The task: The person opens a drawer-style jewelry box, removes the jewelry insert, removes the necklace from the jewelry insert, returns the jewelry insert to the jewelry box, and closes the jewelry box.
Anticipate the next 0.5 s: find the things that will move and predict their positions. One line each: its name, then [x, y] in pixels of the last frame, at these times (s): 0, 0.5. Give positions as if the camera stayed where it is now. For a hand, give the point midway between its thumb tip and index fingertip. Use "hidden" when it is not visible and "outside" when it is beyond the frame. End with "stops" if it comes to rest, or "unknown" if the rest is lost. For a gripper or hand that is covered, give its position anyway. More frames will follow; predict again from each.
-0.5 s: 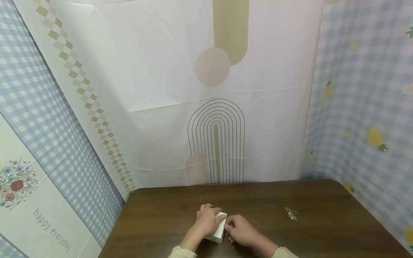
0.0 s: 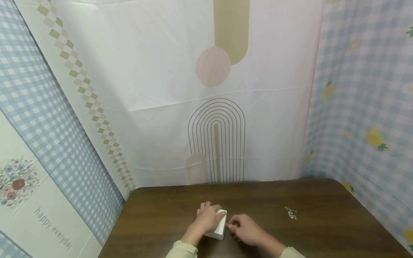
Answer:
right hand: [229, 227] [245, 225]

